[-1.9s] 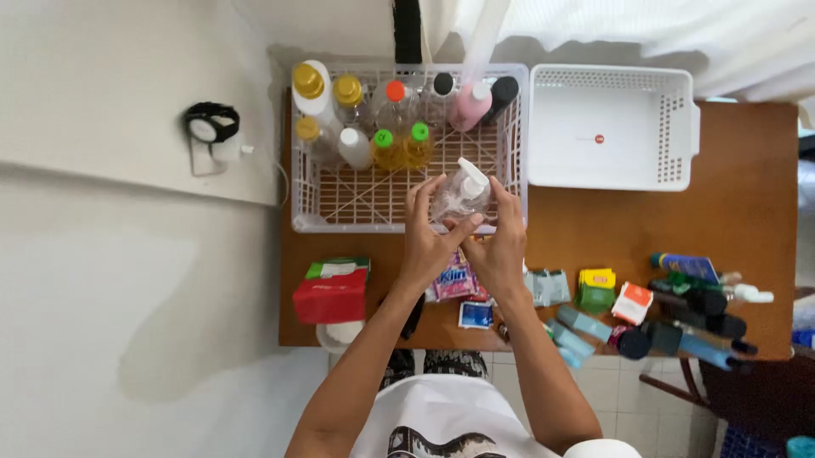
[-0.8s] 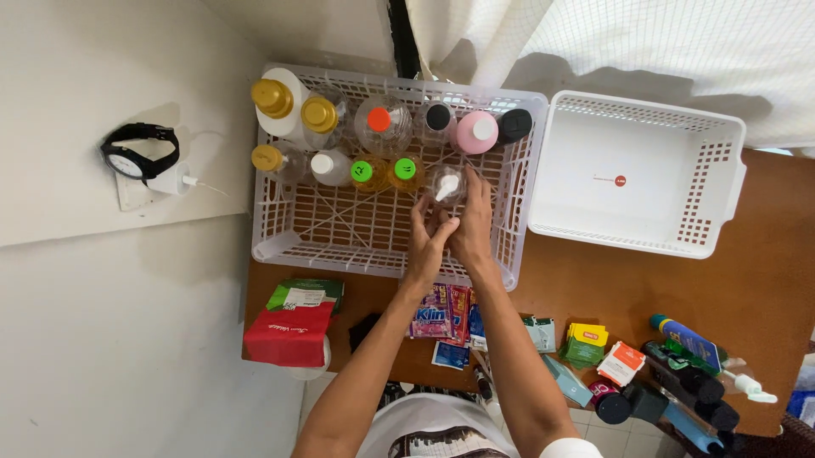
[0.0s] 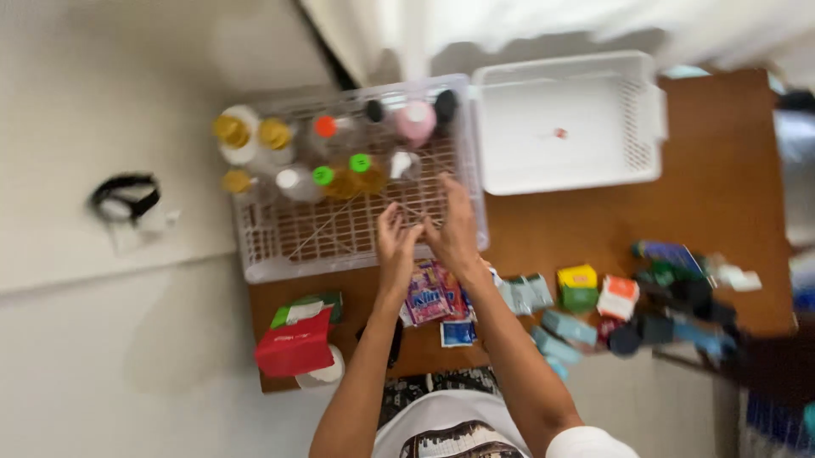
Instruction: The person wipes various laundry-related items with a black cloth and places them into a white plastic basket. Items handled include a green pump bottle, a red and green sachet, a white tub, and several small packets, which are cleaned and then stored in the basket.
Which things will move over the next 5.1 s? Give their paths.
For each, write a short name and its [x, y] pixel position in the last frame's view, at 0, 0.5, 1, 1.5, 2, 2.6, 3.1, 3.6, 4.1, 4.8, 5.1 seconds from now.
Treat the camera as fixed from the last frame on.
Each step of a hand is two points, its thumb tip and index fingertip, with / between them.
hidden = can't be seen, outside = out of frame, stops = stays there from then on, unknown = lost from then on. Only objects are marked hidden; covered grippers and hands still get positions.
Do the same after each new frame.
green pump bottle: [685, 274] [685, 274] [685, 274] [708, 272] outside [433, 402] [306, 448] [334, 433] [348, 444] [280, 444] [322, 433]
black cloth: [392, 341] [392, 341] [392, 341] [392, 341] [392, 341] [391, 339] [390, 337] [376, 437] [375, 439] [366, 413] [344, 448]
left hand: [418, 226]/[395, 204] [542, 338]/[545, 312] [764, 272]/[740, 261] [772, 246]/[711, 260] outside outside/[430, 432] outside/[264, 455] outside/[300, 440] outside outside outside/[284, 448]
right hand: [426, 215]/[443, 176] [609, 372]/[627, 356] [779, 312]/[805, 288] [764, 291]/[764, 270] outside outside [370, 389]/[371, 364] outside outside outside/[344, 439] outside

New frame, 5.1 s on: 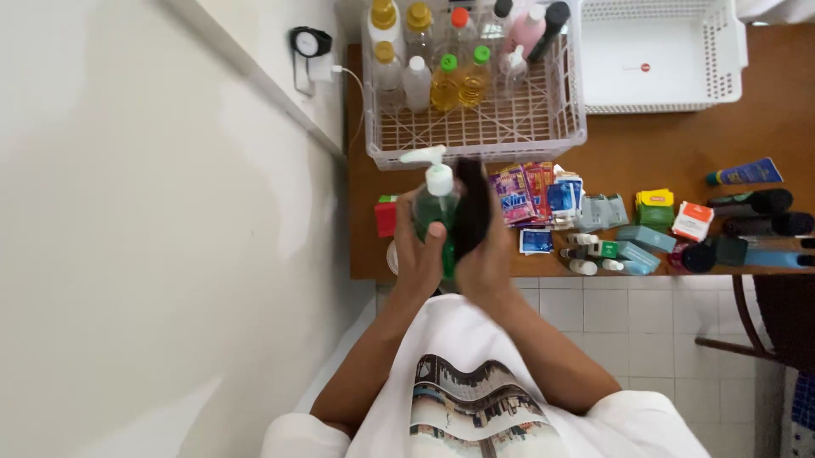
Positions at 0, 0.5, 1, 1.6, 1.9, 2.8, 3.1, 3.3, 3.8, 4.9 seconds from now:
green pump bottle: [438, 219] [471, 245] [422, 208] [441, 210] [456, 217] [424, 198] [469, 252] [468, 249] [435, 209] [405, 195]
black cloth: [471, 207] [486, 195] [468, 249] [453, 229] [473, 195] [494, 232] [478, 203] [478, 198] [457, 231] [445, 233]
left hand: [434, 231]/[424, 190] [465, 236]/[464, 209] [442, 221]/[380, 183] [417, 212]/[439, 185] [460, 216]/[444, 183] [435, 216]/[387, 170] [444, 216]/[459, 196] [444, 212]/[465, 200] [423, 207]/[430, 181] [380, 195]/[392, 175]
right hand: [465, 212]/[490, 172] [507, 207]/[497, 189] [483, 249]/[479, 234] [465, 253]/[462, 208] [485, 209]/[490, 159] [498, 246]/[490, 239] [474, 198]/[466, 182] [474, 184]/[463, 185] [461, 230]/[476, 188] [465, 251]/[453, 210]

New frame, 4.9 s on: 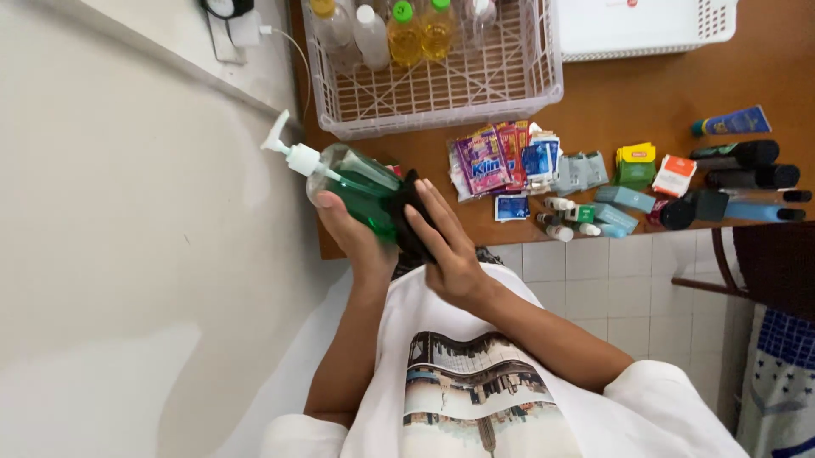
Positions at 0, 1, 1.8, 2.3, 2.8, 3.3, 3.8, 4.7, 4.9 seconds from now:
green pump bottle: [357, 191] [469, 137] [525, 17] [511, 19] [507, 23] [498, 22] stops
black cloth: [410, 219] hidden [421, 200] stops
red and green pouch: [361, 190] [361, 190] [361, 190] [361, 190] [361, 190] [361, 190] [361, 190] [362, 185] [361, 172]
left hand: [325, 197]/[342, 164] [459, 115]/[473, 83] [505, 13]/[500, 19] [509, 15]/[493, 24] [506, 24]/[491, 37] [502, 27]/[491, 39] [354, 151]/[351, 135] [351, 199]/[346, 184] [336, 185]/[331, 182]
right hand: [429, 242]/[410, 206] [462, 168]/[486, 105] [509, 19]/outside [513, 19]/outside [513, 33]/outside [517, 41]/outside [428, 163]/[427, 149] [369, 187]/[361, 180] [413, 172]/[411, 150]

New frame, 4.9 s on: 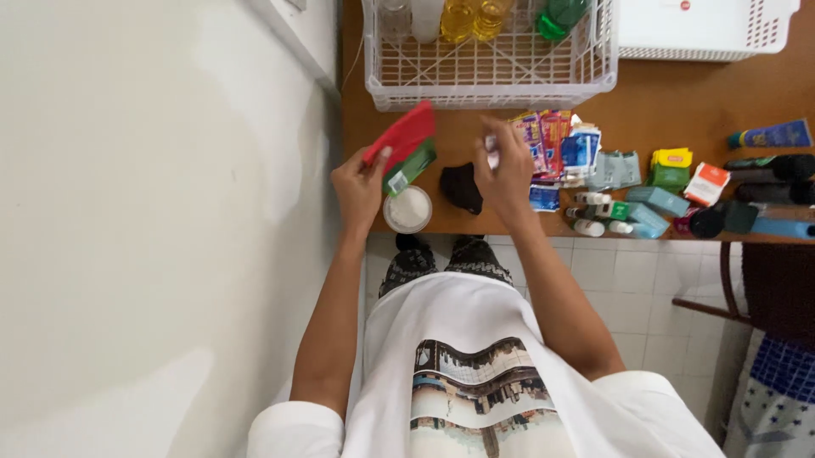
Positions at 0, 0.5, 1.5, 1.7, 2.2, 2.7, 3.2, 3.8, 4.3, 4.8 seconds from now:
black cloth: [460, 187] [455, 180] [436, 174] [463, 151] [439, 146] [430, 151] [492, 172] [448, 210] [457, 218] [467, 176]
red and green pouch: [405, 146] [404, 151] [435, 175] [425, 187] [410, 173] [425, 159] [403, 154] [405, 153] [430, 153] [436, 183]
left hand: [388, 152]/[381, 148] [380, 154]/[384, 150] [402, 170]/[428, 172] [388, 177]/[412, 178] [373, 160]/[403, 153] [401, 154]/[428, 156] [346, 152]/[371, 133] [382, 152]/[406, 157] [398, 157]/[422, 164] [419, 183]/[434, 196]
right hand: [473, 147]/[476, 124] [465, 195]/[461, 177] [453, 201]/[450, 181] [479, 174]/[474, 149] [465, 180]/[449, 152] [452, 182]/[445, 149] [492, 180]/[498, 163] [441, 199]/[438, 183] [452, 206]/[453, 190] [478, 190]/[468, 169]

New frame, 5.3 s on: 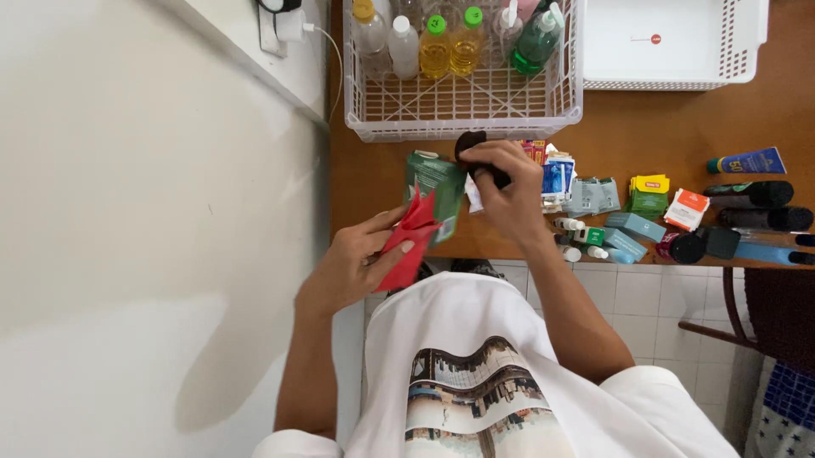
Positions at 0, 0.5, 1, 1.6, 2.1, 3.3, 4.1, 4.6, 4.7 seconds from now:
black cloth: [480, 158] [440, 206] [442, 206] [446, 169] [461, 193] [454, 196] [414, 192] [429, 168] [431, 182]
red and green pouch: [420, 216] [404, 225] [412, 227] [413, 207] [415, 208] [415, 209] [393, 188] [402, 201] [408, 192]
left hand: [406, 246]/[406, 236] [392, 237]/[392, 218] [396, 230]/[392, 211] [384, 223]/[385, 199] [396, 225]/[399, 221] [395, 185]/[400, 166] [386, 198]/[395, 204] [393, 206]/[399, 223] [399, 200]/[404, 218]
right hand: [482, 172]/[468, 152] [436, 216]/[428, 209] [433, 216]/[424, 209] [471, 198]/[439, 177] [439, 196]/[436, 174] [421, 229]/[455, 193] [435, 224]/[403, 208] [438, 196]/[428, 164] [418, 225]/[400, 201]

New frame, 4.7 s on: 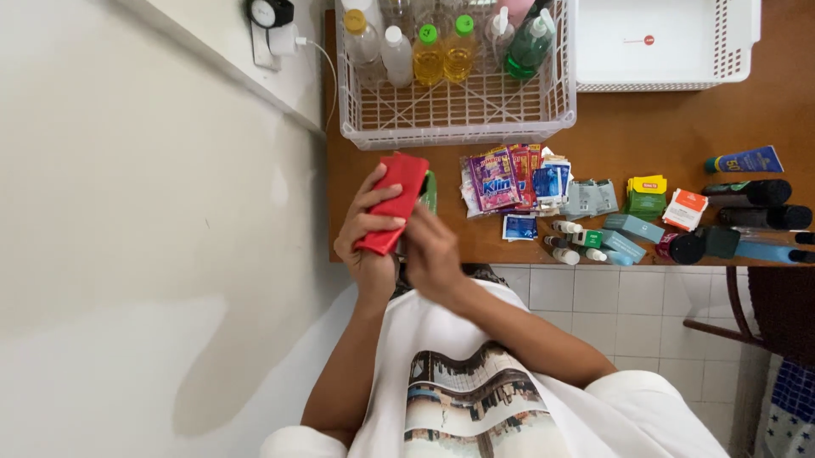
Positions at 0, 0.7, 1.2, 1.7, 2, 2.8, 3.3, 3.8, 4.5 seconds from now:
black cloth: [422, 191] [443, 218] [417, 200] [414, 233] [401, 220] [376, 225] [432, 211] [434, 207] [436, 202]
red and green pouch: [396, 202] [379, 214] [372, 245] [350, 267] [349, 257] [342, 208] [347, 200] [369, 161] [377, 59]
left hand: [387, 210]/[393, 228] [346, 221]/[357, 239] [337, 238]/[346, 257] [300, 259]/[316, 284] [302, 240]/[314, 267] [320, 209]/[315, 212] [336, 201]/[339, 192] [390, 194]/[364, 153] [356, 73]/[349, 61]
right hand: [409, 234]/[391, 210] [426, 218]/[429, 189] [425, 200]/[419, 188] [408, 238]/[395, 227] [397, 222]/[390, 213] [390, 244]/[371, 232] [415, 229]/[423, 209] [357, 192]/[372, 172] [406, 53]/[394, 38]

